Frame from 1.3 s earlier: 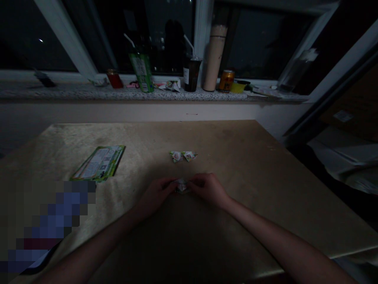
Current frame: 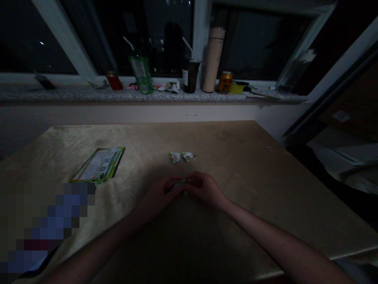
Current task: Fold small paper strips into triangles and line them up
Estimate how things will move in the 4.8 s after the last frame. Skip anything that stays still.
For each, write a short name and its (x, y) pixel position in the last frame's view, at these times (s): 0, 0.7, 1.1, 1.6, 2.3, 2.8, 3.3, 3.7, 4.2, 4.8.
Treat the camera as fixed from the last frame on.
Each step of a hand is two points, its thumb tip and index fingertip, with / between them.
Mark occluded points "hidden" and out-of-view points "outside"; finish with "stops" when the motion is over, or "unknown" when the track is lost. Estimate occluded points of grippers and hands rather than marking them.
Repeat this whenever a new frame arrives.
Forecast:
small folded green-and-white paper triangle: (182, 186) (183, 187) (182, 190) (182, 189) (182, 187) (181, 190) (183, 192) (182, 185) (182, 192) (180, 200)
left hand: (183, 187)/(183, 180) (180, 184)/(180, 180) (181, 191)/(184, 190) (182, 187)/(185, 187) (179, 187)/(183, 183) (182, 188)/(185, 186) (182, 199)/(188, 187) (179, 190)/(186, 184) (181, 188)/(182, 190) (181, 198)/(180, 203)
right hand: (183, 186)/(185, 182) (185, 188)/(187, 181) (183, 191)/(185, 180) (186, 189)/(186, 180) (181, 192)/(181, 185) (184, 191)/(184, 193) (185, 186)/(180, 185) (189, 177)/(185, 179) (184, 185)/(184, 185) (183, 192)/(186, 196)

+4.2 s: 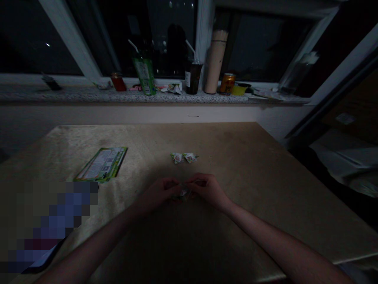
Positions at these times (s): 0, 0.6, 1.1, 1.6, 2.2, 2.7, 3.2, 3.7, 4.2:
small folded green-and-white paper triangle: (184, 192) (181, 200) (180, 194) (181, 190) (181, 188) (181, 187) (179, 190) (183, 181) (183, 179)
left hand: (182, 188)/(183, 191) (182, 198)/(181, 204) (179, 196)/(185, 192) (182, 191)/(185, 189) (184, 187)/(186, 188) (183, 184)/(187, 185) (182, 185)/(185, 182) (180, 180)/(185, 176) (176, 177)/(182, 170)
right hand: (186, 185)/(186, 185) (185, 192)/(188, 197) (183, 194)/(184, 183) (185, 188)/(186, 192) (187, 186)/(188, 191) (188, 185)/(186, 189) (187, 184)/(185, 172) (190, 178)/(188, 175) (192, 177)/(190, 174)

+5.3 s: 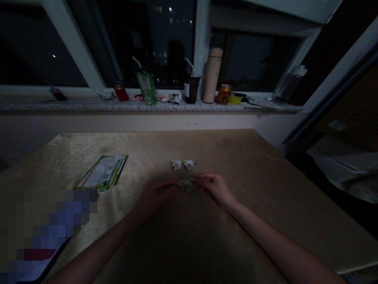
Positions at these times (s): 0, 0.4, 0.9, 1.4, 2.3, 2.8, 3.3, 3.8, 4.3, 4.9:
small folded green-and-white paper triangle: (186, 185) (206, 163) (202, 166) stops
green-and-white printed paper sheet: (106, 172) (106, 172) (106, 172) (106, 172) (106, 172) (106, 172) (108, 172) (107, 175) (108, 175) (119, 174)
left hand: (175, 189)/(178, 182) (177, 196)/(183, 194) (179, 198)/(185, 195) (178, 199)/(184, 194) (159, 193)/(163, 193) (135, 181)/(143, 178) (120, 187)/(108, 169) (111, 191)/(107, 171) (111, 188)/(108, 175) (124, 185)/(122, 171)
right hand: (195, 181)/(193, 179) (212, 164)/(212, 163) (208, 166)/(208, 165) (210, 167)/(209, 165) (189, 193)/(184, 193) (168, 194)/(164, 194) (140, 189)/(134, 188) (124, 178)/(109, 173) (122, 179)/(114, 177) (132, 180)/(125, 178)

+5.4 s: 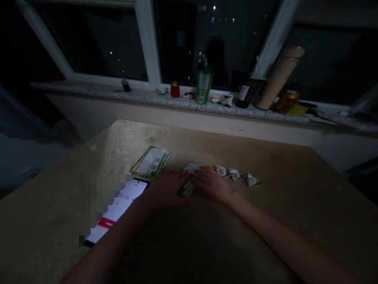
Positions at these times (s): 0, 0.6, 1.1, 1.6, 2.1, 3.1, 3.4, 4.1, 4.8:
green-and-white printed paper sheet: (188, 180) (225, 209) (234, 215) (238, 217) (235, 213) (233, 209) (231, 202) (228, 199) (231, 199)
left hand: (194, 203)/(193, 176) (212, 220)/(216, 195) (216, 231)/(224, 202) (220, 252)/(229, 205) (219, 238)/(229, 206) (214, 221)/(223, 199) (205, 205)/(217, 187) unknown
right hand: (194, 183)/(190, 181) (240, 217)/(226, 211) (251, 241)/(234, 209) (253, 247)/(238, 213) (245, 240)/(234, 219) (245, 227)/(245, 224) (235, 197)/(243, 208) (234, 193)/(235, 196) (237, 192)/(240, 195)

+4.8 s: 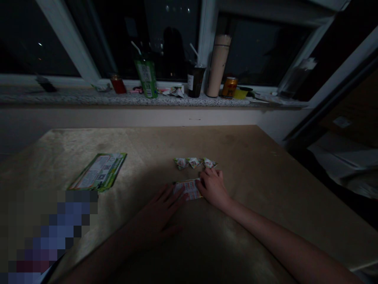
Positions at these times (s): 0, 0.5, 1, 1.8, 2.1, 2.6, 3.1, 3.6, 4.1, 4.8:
left hand: (181, 227)/(188, 196) (181, 227)/(188, 197) (181, 226)/(188, 198) (182, 228)/(188, 198) (182, 235)/(189, 198) (182, 238)/(190, 196) (178, 238)/(189, 200) (175, 226)/(188, 204) (170, 220)/(182, 205) (170, 217)/(182, 206)
right hand: (198, 181)/(201, 183) (198, 181)/(201, 183) (198, 180)/(200, 183) (197, 180)/(200, 182) (197, 181)/(198, 180) (197, 225)/(188, 203) (195, 218)/(188, 203) stops

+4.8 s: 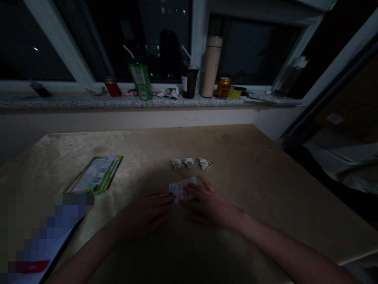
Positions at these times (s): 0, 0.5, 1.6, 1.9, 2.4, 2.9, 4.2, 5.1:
green-and-white printed paper sheet: (182, 189) (184, 190) (181, 188) (182, 194) (185, 198) (187, 195) (191, 195) (192, 194)
left hand: (167, 218)/(178, 206) (166, 218)/(178, 206) (162, 206)/(169, 192) (170, 208)/(173, 185) (182, 216)/(184, 197) (178, 209)/(184, 202) (177, 217)/(189, 202) (180, 228)/(190, 199)
right hand: (191, 221)/(182, 203) (203, 210)/(195, 204) (195, 219)/(185, 203) (193, 227)/(181, 212) (194, 219)/(185, 203) (195, 209)/(190, 207) (195, 189)/(196, 189) (195, 188)/(197, 188)

